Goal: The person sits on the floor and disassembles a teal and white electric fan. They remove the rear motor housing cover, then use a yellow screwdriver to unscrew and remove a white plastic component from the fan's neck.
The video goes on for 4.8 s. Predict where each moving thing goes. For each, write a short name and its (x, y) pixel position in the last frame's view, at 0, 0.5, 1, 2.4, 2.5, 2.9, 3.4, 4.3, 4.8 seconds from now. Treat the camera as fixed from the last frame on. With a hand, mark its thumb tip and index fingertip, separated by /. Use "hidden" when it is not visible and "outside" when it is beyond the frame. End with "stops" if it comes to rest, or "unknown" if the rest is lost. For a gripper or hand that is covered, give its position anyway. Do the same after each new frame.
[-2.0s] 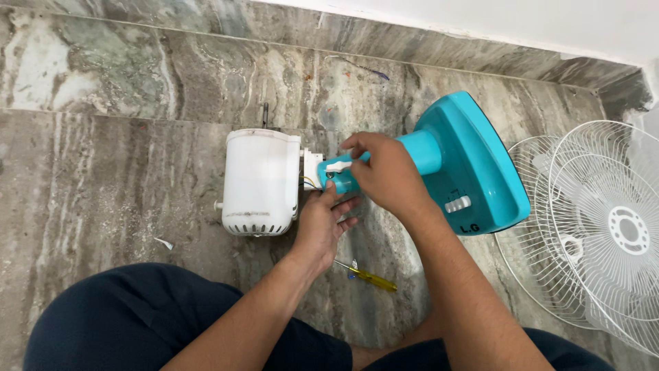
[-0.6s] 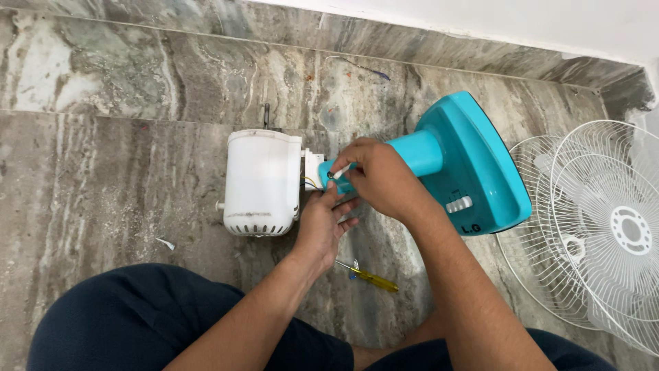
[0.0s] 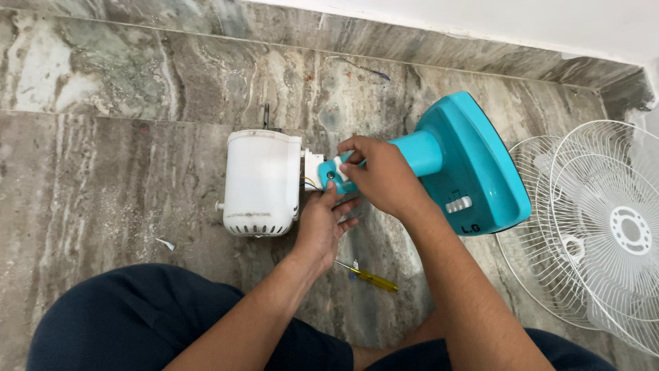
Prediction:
white plastic wing knob bolt: (341, 168) (337, 168) (344, 172) (57, 180) (67, 186) (87, 193) stops
left hand: (331, 183)/(344, 183) (330, 184)/(344, 183) (331, 184)/(343, 183) (53, 181)/(48, 183) (60, 190)/(54, 194) (75, 195)/(73, 196) (37, 150)/(5, 145) (333, 196)/(320, 165) (340, 205)/(333, 178)
right hand: (342, 169)/(341, 151) (340, 179)/(333, 162) (355, 171)/(338, 166) (94, 188)/(100, 168) (80, 193)/(85, 174) (99, 199)/(96, 186) (96, 168)/(89, 153) (400, 212)/(391, 194) (374, 258)/(371, 242)

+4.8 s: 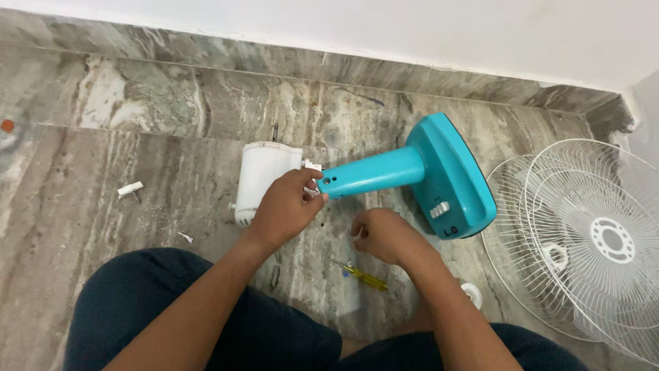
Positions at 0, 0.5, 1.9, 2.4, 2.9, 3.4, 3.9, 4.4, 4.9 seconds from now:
yellow screwdriver: (362, 275) (363, 275) (349, 223) (334, 188) (355, 164) (346, 173) stops
left hand: (326, 197)/(321, 177) (329, 197)/(326, 181) (326, 186)/(324, 191) (312, 174)/(316, 177) (314, 185)/(318, 169) (341, 210)/(336, 201) (337, 205)/(338, 203) (338, 203)/(340, 193) (342, 209)/(341, 193)
right hand: (358, 247)/(357, 234) (353, 263)/(356, 253) (333, 201)/(331, 209) (339, 192)/(334, 182) (365, 164)/(370, 147) (350, 172)/(353, 155) (345, 171)/(346, 155) (340, 175)/(347, 163) (345, 173)/(353, 165)

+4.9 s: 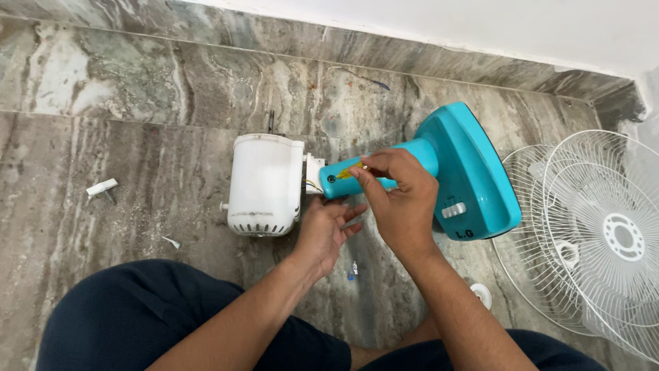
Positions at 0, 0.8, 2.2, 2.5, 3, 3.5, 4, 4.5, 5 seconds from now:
right hand: (354, 172)/(364, 162) (358, 171)/(356, 158) (355, 174)/(354, 146) (354, 177)/(344, 149) (333, 183)/(336, 163) (344, 173)/(356, 157) (345, 172)/(344, 157) (337, 173)/(340, 160) (338, 172)/(343, 156)

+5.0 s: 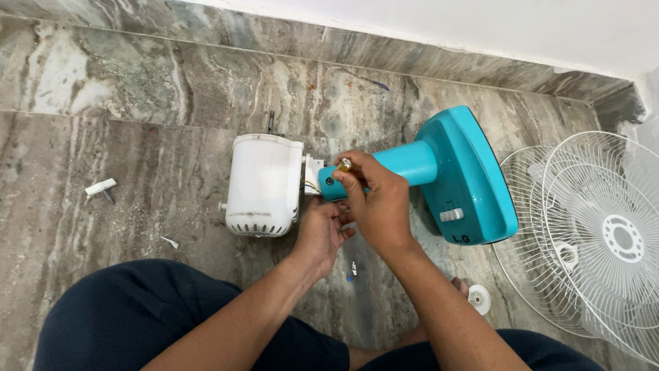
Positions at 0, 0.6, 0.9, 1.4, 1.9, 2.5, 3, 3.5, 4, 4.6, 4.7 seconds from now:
right hand: (336, 173)/(342, 157) (350, 166)/(356, 148) (347, 165)/(348, 148) (335, 176)/(334, 153) (362, 158)/(357, 140) (349, 166)/(349, 143) (344, 167)/(340, 144) (340, 169)/(335, 146) (351, 160)/(348, 145) (344, 168)/(344, 159) (350, 163)/(354, 152)

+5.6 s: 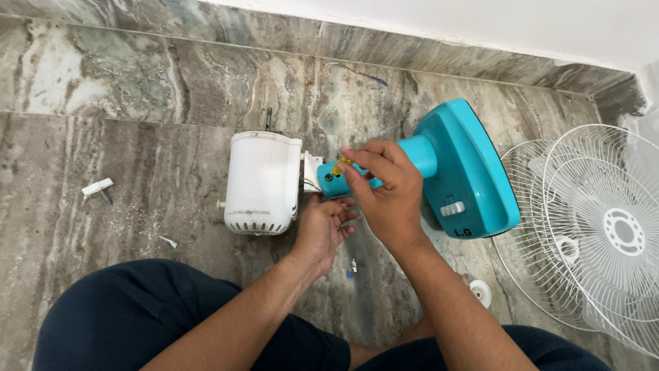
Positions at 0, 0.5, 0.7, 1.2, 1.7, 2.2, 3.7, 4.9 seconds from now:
right hand: (343, 166)/(344, 145) (344, 168)/(344, 148) (350, 165)/(342, 146) (345, 166)/(340, 153) (349, 165)/(349, 156) (343, 168)/(341, 154) (364, 164)/(365, 144) (352, 189)/(357, 171)

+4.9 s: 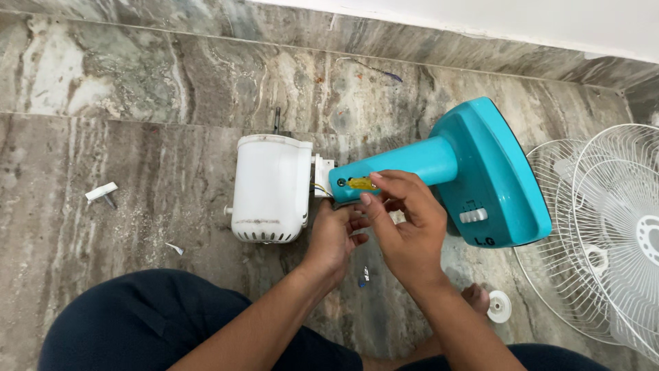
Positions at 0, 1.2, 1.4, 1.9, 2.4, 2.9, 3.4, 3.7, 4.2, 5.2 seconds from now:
left hand: (354, 207)/(353, 199) (354, 216)/(352, 196) (354, 215)/(353, 197) (357, 223)/(350, 195) (355, 218)/(348, 199) stops
right hand: (365, 197)/(371, 178) (364, 177)/(364, 159) (373, 178)/(364, 161) (368, 176)/(370, 161) (377, 170)/(377, 156) (369, 177)/(366, 162) (374, 175)/(374, 160) (369, 178)/(372, 167) stops

